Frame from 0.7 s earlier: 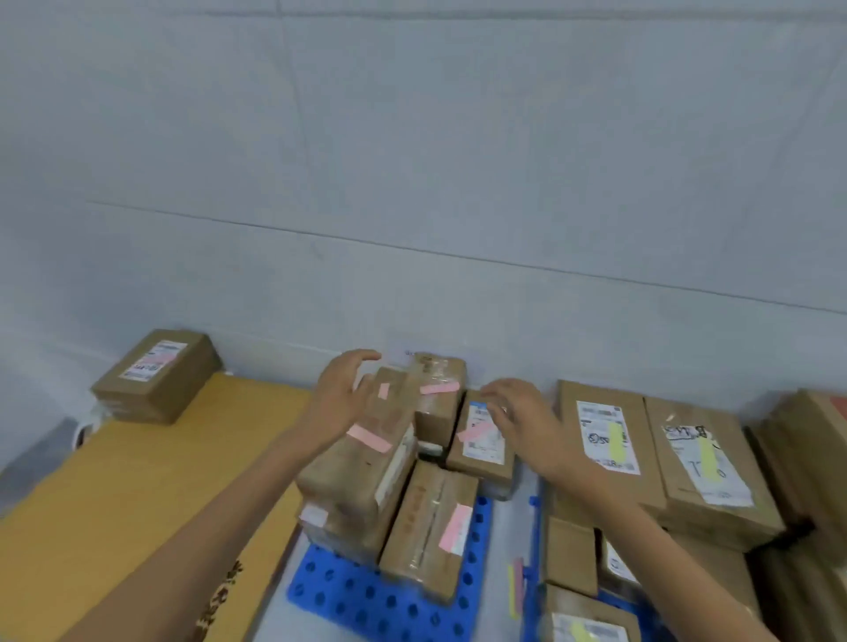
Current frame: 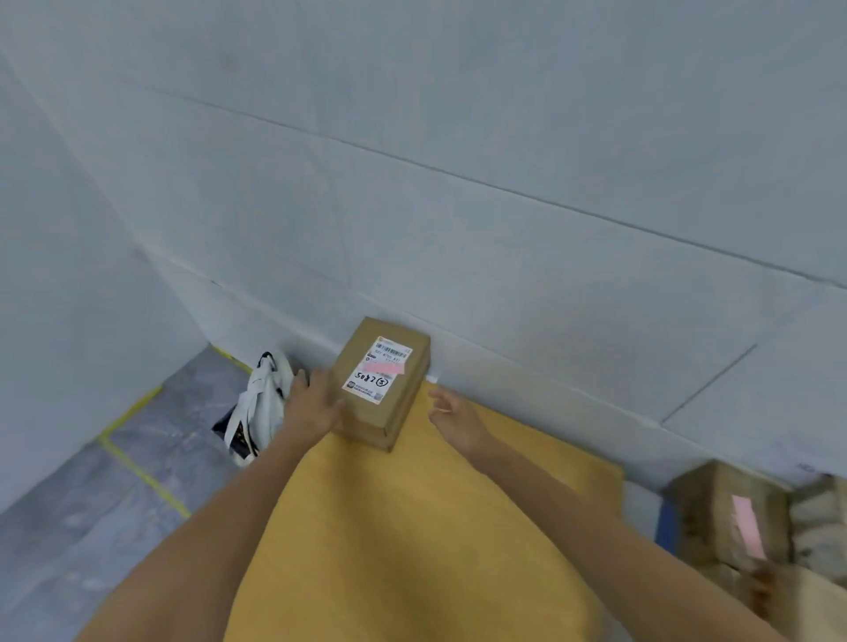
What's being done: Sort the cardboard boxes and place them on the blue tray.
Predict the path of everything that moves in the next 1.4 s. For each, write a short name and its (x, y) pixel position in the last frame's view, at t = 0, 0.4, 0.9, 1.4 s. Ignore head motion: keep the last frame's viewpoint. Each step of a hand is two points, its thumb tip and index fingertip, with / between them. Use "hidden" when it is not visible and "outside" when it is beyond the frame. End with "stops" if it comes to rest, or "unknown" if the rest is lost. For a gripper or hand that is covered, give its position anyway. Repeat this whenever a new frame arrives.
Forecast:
cardboard box with pink tag and label marked 5082: (380, 379) (384, 433) (538, 415) outside
left hand: (345, 398)/(319, 378) (353, 429)/(333, 447) (537, 445)/(498, 428) outside
right hand: (433, 414)/(427, 395) (413, 441)/(418, 431) (638, 474)/(656, 439) outside

